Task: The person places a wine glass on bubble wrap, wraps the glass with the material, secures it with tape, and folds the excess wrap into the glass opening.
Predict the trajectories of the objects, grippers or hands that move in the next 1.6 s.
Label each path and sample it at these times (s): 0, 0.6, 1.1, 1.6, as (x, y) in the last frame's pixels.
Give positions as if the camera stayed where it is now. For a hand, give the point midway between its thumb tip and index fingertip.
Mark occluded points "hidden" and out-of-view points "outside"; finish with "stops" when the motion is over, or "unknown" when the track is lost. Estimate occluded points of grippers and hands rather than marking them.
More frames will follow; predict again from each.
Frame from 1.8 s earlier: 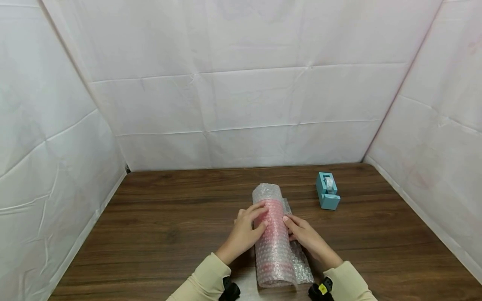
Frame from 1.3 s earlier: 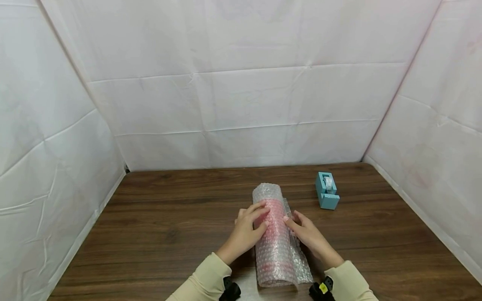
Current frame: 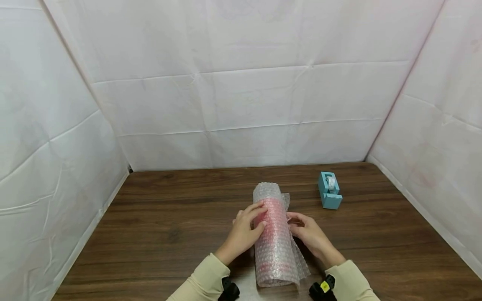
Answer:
red wine glass in bubble wrap: (273, 235) (267, 234) (260, 234) hidden
left hand: (268, 213) (257, 207) (248, 203) unknown
right hand: (286, 218) (280, 213) (273, 210) unknown

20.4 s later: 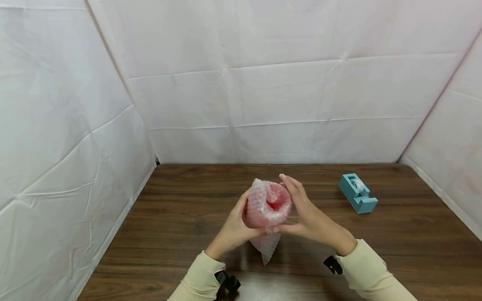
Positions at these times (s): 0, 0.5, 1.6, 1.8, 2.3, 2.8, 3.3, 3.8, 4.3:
red wine glass in bubble wrap: (267, 217) (271, 217) (272, 222) (272, 223) (274, 223) (276, 221) (278, 215) (272, 192) hidden
left hand: (265, 204) (267, 204) (272, 222) (269, 224) (270, 222) (271, 209) (274, 208) (266, 189) unknown
right hand: (277, 203) (276, 201) (275, 203) (274, 203) (276, 203) (281, 199) (283, 194) (279, 179) unknown

